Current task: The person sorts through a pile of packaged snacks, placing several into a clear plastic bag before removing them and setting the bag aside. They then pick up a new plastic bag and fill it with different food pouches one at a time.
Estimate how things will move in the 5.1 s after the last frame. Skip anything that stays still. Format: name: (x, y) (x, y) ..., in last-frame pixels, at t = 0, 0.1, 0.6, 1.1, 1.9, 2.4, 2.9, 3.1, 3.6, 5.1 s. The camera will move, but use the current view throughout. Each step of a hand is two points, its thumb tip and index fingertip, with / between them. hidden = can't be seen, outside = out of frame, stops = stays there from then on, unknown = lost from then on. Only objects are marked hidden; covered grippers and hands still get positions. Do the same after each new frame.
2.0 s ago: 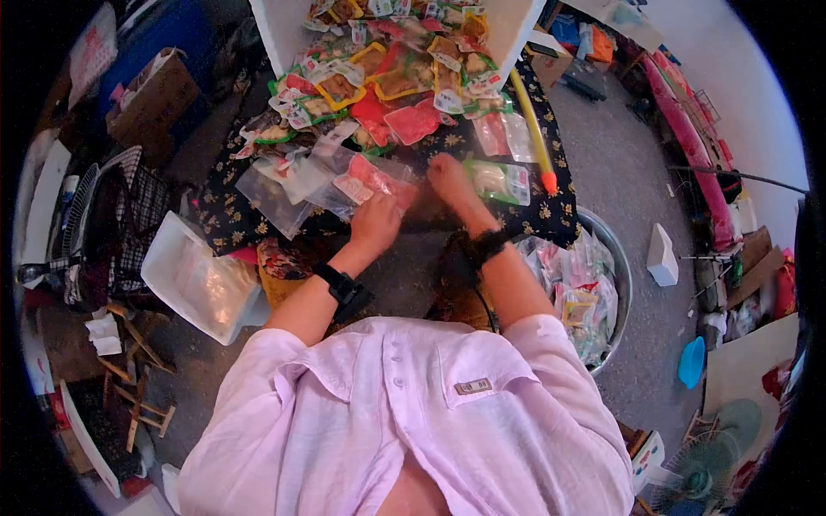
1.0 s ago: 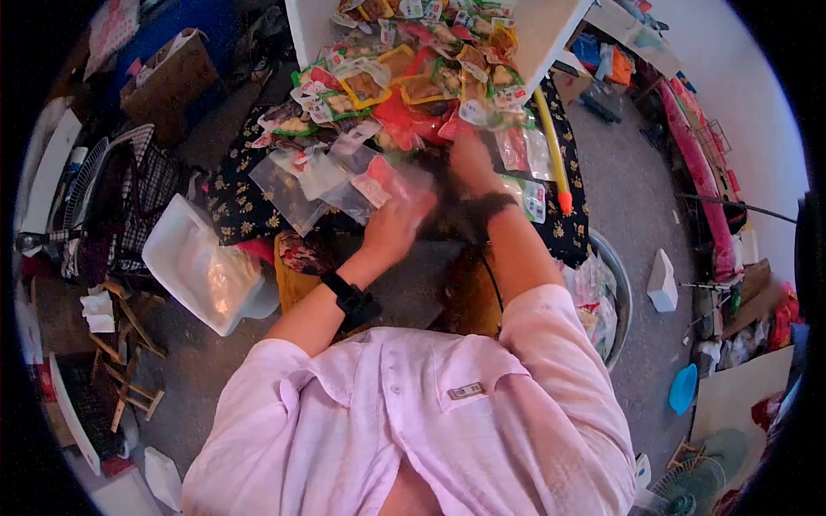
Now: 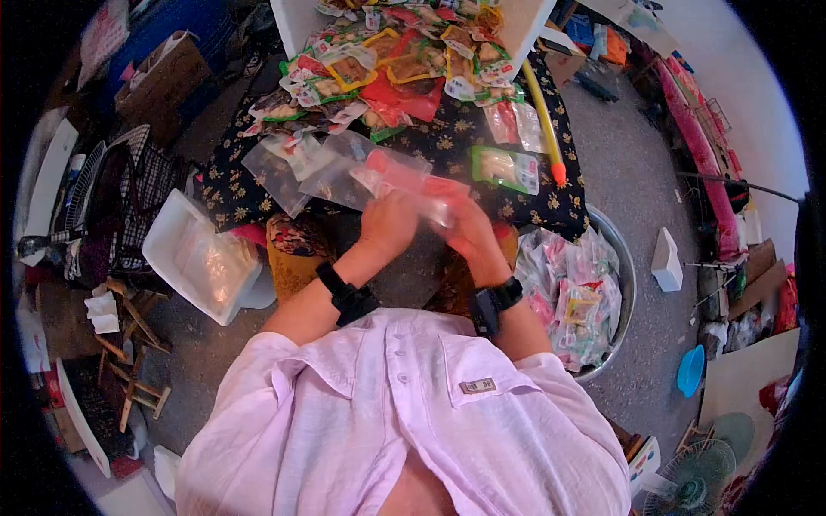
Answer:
clear zip bag: (377, 177) (380, 178) (374, 182) (374, 186) (369, 185) (382, 182) (420, 199) (421, 221) (459, 288) hidden
red snack pouch: (419, 195) (402, 190) (383, 192) (382, 197) (369, 193) (380, 189) (427, 209) (422, 235) hidden hidden
left hand: (413, 210)/(409, 207) (418, 212)/(414, 206) (416, 227)/(414, 221) (414, 236)/(418, 225) (407, 233)/(408, 224) (411, 236)/(409, 209) (397, 200)/(399, 188) (400, 207)/(401, 199) (440, 282)/(451, 281) (234, 271)/(226, 266)
right hand: (449, 198)/(442, 186) (432, 194)/(424, 185) (422, 217)/(417, 210) (426, 212)/(421, 206) (423, 187)/(425, 181) (434, 163)/(432, 156) (477, 170)/(473, 168) (475, 225)/(480, 205) (485, 293)/(490, 288) (523, 260)/(524, 255)

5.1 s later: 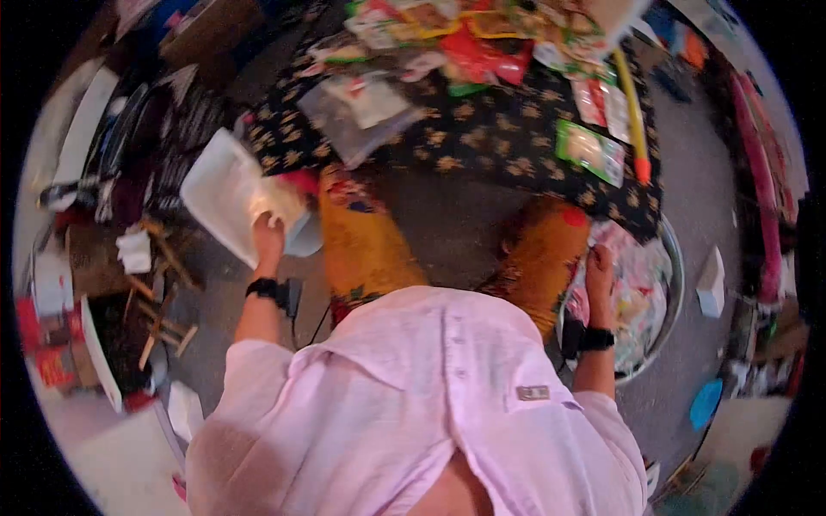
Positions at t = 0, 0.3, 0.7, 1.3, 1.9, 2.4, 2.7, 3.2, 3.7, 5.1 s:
clear zip bag: hidden (255, 209) (256, 205) (253, 201) (239, 212) (444, 239) (447, 169) (425, 130) (428, 128) (415, 130)
left hand: (278, 219)/(269, 212) (289, 233)/(276, 221) (276, 233)/(274, 232) (266, 230)/(266, 231) (238, 200)/(254, 194) (420, 216)/(455, 199) (379, 127)/(389, 134) (485, 153)/(469, 143) (473, 137)/(467, 139) (471, 141)/(468, 142)
right hand: (592, 254)/(592, 249) (566, 238)/(573, 228) (567, 237)/(573, 226) (568, 236)/(574, 227) (562, 235)/(570, 222) (494, 210)/(467, 198) (522, 157)/(523, 154) (484, 126)/(485, 124) (488, 127)/(481, 130) (478, 135)/(479, 128)

